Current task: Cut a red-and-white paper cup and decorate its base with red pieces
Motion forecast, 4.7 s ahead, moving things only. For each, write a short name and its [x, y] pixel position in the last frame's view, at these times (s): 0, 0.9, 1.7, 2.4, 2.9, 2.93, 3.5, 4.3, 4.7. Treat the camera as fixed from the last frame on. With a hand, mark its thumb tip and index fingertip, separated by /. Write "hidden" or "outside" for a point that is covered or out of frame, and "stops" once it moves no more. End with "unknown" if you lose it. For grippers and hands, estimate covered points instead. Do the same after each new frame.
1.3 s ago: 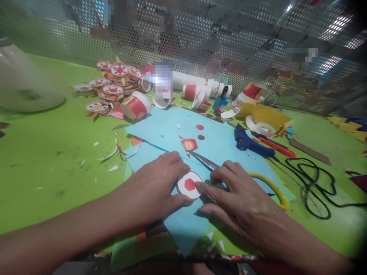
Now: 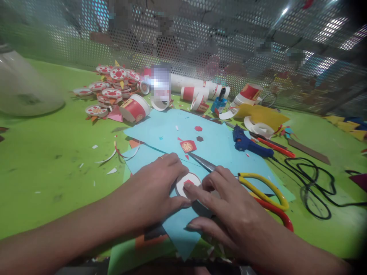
right hand: [192, 220]/[187, 193] [195, 222]/[193, 198] [219, 197]/[225, 213] [195, 234]/[190, 192] [197, 234]/[191, 189] [198, 231]/[192, 188] [190, 227]/[188, 190] [191, 229]/[190, 190] [188, 233]/[187, 191]

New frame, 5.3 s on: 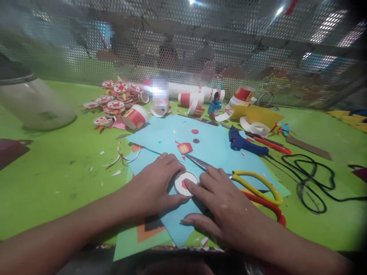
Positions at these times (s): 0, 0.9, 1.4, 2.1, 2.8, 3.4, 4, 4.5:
round white cup base with red hexagon: [186, 184] [189, 178] [195, 183] [194, 178] [187, 175] [183, 174] stops
left hand: [186, 195]/[184, 178] [190, 193]/[197, 169] [194, 200]/[203, 183] [193, 199]/[208, 182] [192, 203]/[192, 179] [193, 208]/[188, 185] [190, 201]/[185, 183] [192, 203]/[189, 178]
right hand: [185, 220]/[184, 189] [211, 179]/[202, 172] [204, 188]/[197, 168] [207, 192]/[197, 162] [222, 159]/[228, 176] [221, 155]/[218, 150] [224, 150]/[223, 143] [225, 151]/[222, 145]

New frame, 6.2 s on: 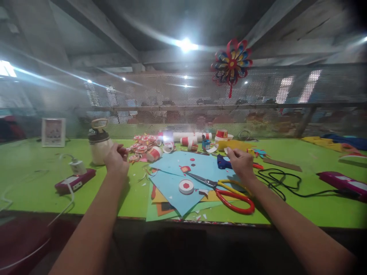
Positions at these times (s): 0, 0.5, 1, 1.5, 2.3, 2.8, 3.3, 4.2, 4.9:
right hand: [227, 149]/[228, 147] [227, 150]/[228, 147] [225, 151]/[226, 149] [225, 153]/[226, 150] [223, 154]/[224, 151] [223, 153]/[223, 151] [222, 153]/[223, 152] [221, 156]/[222, 153] [220, 157]/[220, 155]

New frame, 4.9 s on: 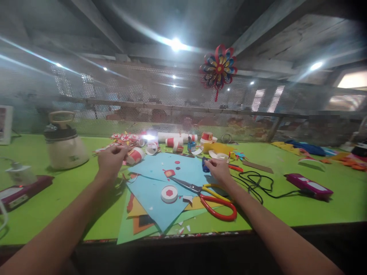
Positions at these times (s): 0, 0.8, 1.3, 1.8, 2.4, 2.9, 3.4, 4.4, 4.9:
red-and-white cup wall piece with gold print: [197, 151] [197, 151] [193, 145] [181, 154] [183, 170] [186, 178] [182, 177] [177, 171] [178, 170]
left hand: [127, 146]/[127, 152] [167, 171]/[168, 177] [166, 168]/[168, 174] [166, 162]/[173, 143] [177, 171]/[179, 173] [180, 178]/[182, 179] [180, 176]/[176, 180] [171, 172]/[169, 175] [161, 174]/[171, 170]
right hand: [204, 160]/[204, 158] [201, 140]/[202, 138] [197, 142]/[197, 142] [195, 146]/[193, 152] [196, 153]/[192, 158] [189, 162]/[189, 167] [196, 154]/[193, 155] [199, 152]/[196, 151] [200, 152]/[197, 152]

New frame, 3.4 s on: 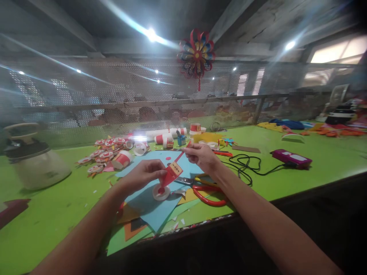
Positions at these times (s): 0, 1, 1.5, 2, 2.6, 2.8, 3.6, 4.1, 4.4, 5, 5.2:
red-and-white cup wall piece with gold print: [171, 173] [166, 168] [167, 167] [165, 167] [161, 166] [157, 167] [167, 156] [166, 158] [167, 157] [170, 168] [169, 157]
left hand: [168, 172]/[165, 177] [158, 171]/[157, 173] [148, 174]/[159, 168] [157, 170]/[157, 172] [155, 166]/[154, 168] [154, 166]/[153, 167] [149, 152]/[155, 154] [160, 163]/[164, 159] [162, 165]/[166, 157] [162, 167]/[164, 161] [158, 159]/[157, 167]

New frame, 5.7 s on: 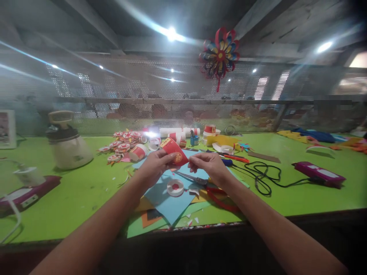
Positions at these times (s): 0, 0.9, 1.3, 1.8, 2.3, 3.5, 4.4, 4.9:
scissors with red and yellow handles: [207, 183] [210, 183] [216, 175] [202, 178] stops
red-and-white cup wall piece with gold print: [174, 153] [167, 150] [164, 146] [165, 147] [165, 147] [167, 148] [170, 151] [170, 151]
left hand: [179, 155]/[180, 158] [171, 152]/[169, 152] [166, 147]/[162, 150] [166, 147]/[162, 149] [167, 147]/[165, 148] [170, 149]/[171, 149] [173, 152]/[174, 153] [173, 153]/[173, 154]
right hand: [189, 158]/[188, 163] [214, 187]/[212, 180] [218, 190]/[212, 176] [199, 179]/[200, 182] [195, 184]/[198, 183] [200, 186]/[198, 184] [196, 185]/[196, 184] [196, 185]/[195, 184]

